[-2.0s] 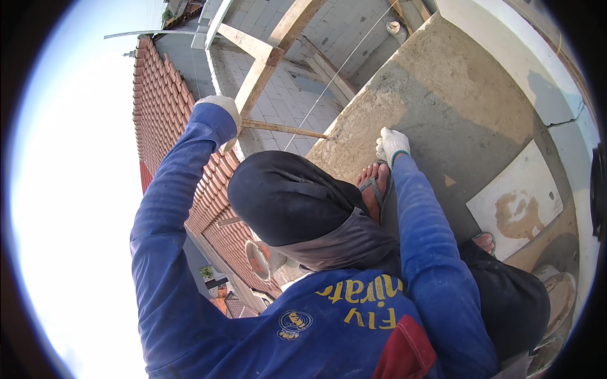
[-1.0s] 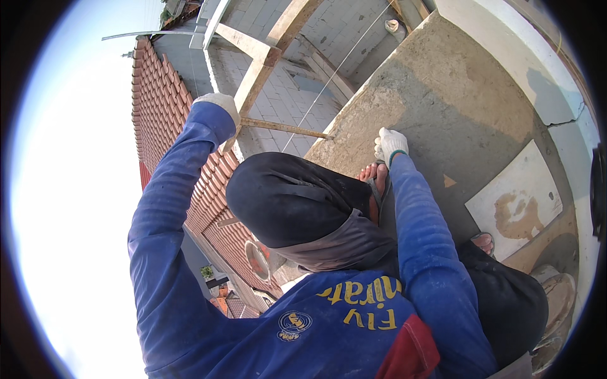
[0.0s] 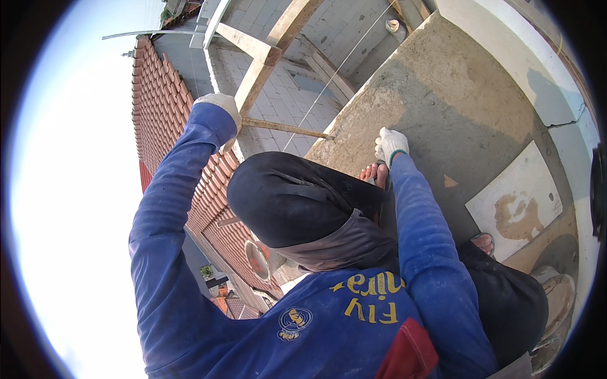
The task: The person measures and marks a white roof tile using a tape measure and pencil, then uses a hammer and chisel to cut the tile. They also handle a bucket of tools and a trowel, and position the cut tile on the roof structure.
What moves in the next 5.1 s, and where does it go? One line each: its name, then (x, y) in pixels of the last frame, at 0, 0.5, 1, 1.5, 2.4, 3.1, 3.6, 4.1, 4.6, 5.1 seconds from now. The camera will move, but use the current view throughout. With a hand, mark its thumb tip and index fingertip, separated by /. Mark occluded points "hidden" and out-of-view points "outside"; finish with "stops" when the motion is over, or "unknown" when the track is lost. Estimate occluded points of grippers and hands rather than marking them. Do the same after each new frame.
yellow and black tape measure: (243, 121) (243, 122) (243, 122) (243, 121) outside outside outside outside stops
left hand: (230, 118)/(224, 116) (229, 118)/(224, 116) (228, 120)/(224, 117) (228, 122)/(224, 117) outside outside outside stops
right hand: (383, 127)/(375, 132) (381, 127)/(372, 131) (382, 129)/(375, 132) (381, 129)/(375, 133) (443, 103)/(472, 90) (436, 103)/(466, 89) unknown

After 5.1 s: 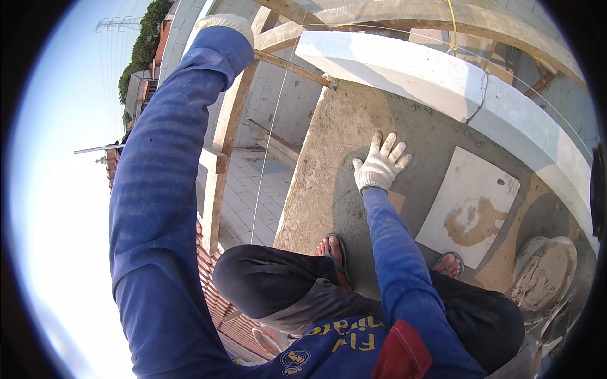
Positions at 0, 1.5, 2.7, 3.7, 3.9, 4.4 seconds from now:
yellow and black tape measure: (256, 54) (249, 49) (238, 64) (207, 252) (208, 249) (209, 247)
left hand: (236, 47)/(235, 40) (230, 42)/(228, 36) (215, 57)/(210, 56) (199, 251)/(196, 253) (201, 250)/(197, 252) (200, 248)/(197, 248)

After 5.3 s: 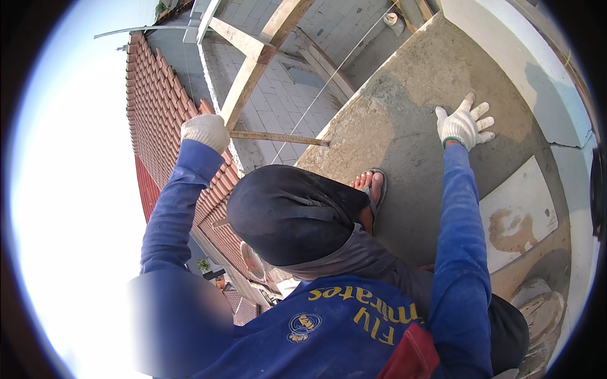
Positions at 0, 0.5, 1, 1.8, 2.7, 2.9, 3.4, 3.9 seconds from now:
yellow and black tape measure: (231, 135) (231, 135) (225, 138) (452, 57) (518, 215) (508, 218) (501, 213) (509, 265)
left hand: (218, 132)/(214, 131) (220, 130)/(213, 134) (222, 126)/(214, 129) (478, 92)/(472, 69) (514, 230)/(521, 220) (506, 240)/(504, 233) (506, 235)/(497, 227) (496, 281)/(496, 265)

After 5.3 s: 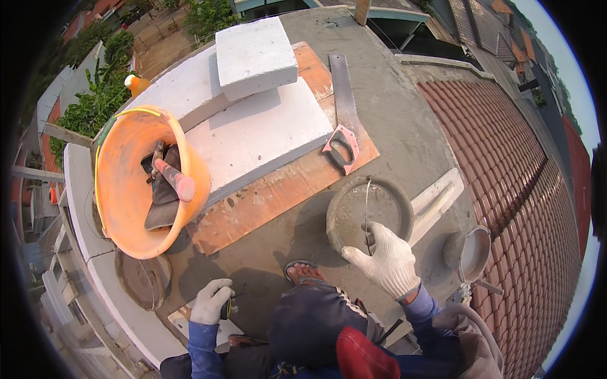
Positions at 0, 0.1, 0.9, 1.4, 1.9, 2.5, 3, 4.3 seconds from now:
yellow and black tape measure: (226, 308) (230, 304) (184, 334) (166, 337) (216, 314) (329, 242) (428, 260) hidden
grey bucket of water: (370, 218) (371, 219) (419, 171) (428, 150) (422, 157) stops
left hand: (229, 290)/(233, 285) (230, 288)/(235, 283) (178, 318)/(184, 311) (163, 320)/(169, 315) (226, 288)/(229, 283) (254, 246)/(257, 237) (206, 240)/(211, 238) (112, 193)/(113, 167)
right hand: (358, 239)/(370, 229) (344, 241)/(356, 237) (459, 135)/(454, 149) (444, 120)/(446, 136) (337, 196)/(337, 170) (328, 233)/(319, 226) (417, 254)/(433, 252) (193, 191)/(210, 195)

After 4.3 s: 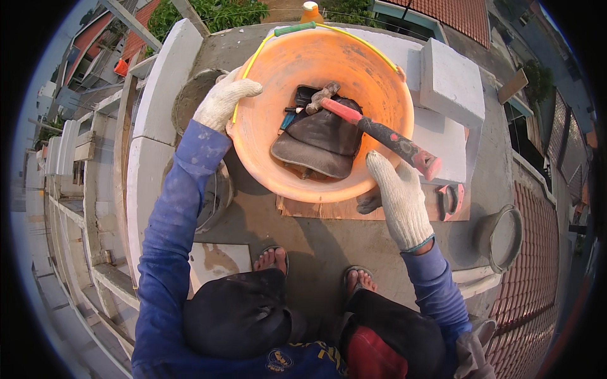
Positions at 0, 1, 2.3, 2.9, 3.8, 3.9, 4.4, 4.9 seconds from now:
orange tool bucket: (321, 114) (384, 134) (377, 130) (375, 131) (370, 125) (373, 125) (367, 130) (369, 127)
left hand: (259, 86)/(268, 64) (322, 117)/(315, 87) (327, 117)/(312, 85) (324, 117)/(311, 89) (330, 113)/(314, 85) (342, 113)/(322, 85) (352, 120)/(322, 90) (365, 123)/(333, 88)
right hand: (372, 158)/(371, 170) (485, 177)/(513, 159) (354, 177)/(346, 161) (344, 139)/(344, 133) (331, 142)/(330, 135) (343, 142)/(342, 137) (343, 147)/(342, 143) (347, 150)/(347, 146)

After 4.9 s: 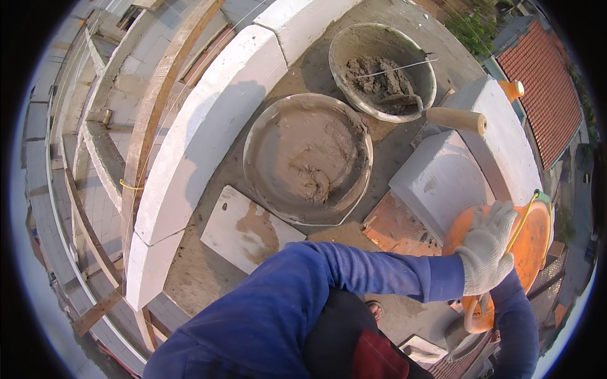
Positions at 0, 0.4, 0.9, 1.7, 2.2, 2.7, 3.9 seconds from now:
orange tool bucket: (503, 258) (501, 254) (507, 259) (515, 279) (509, 277) (513, 305) (513, 304)
dark pencil: hidden hidden hidden (556, 321) (492, 299) (467, 315) hidden
left hand: (505, 255)/(509, 207) (504, 256)/(509, 210) (504, 248)/(508, 204) (493, 227)/(501, 194) (496, 234)/(487, 206) (484, 292)/(482, 269) (504, 299)/(501, 291)
right hand: (465, 238)/(462, 230) (470, 238)/(467, 230) (469, 228)/(466, 221) (564, 314)/(564, 296) (503, 297)/(489, 282) (474, 313)/(471, 304) (432, 313)/(433, 314)

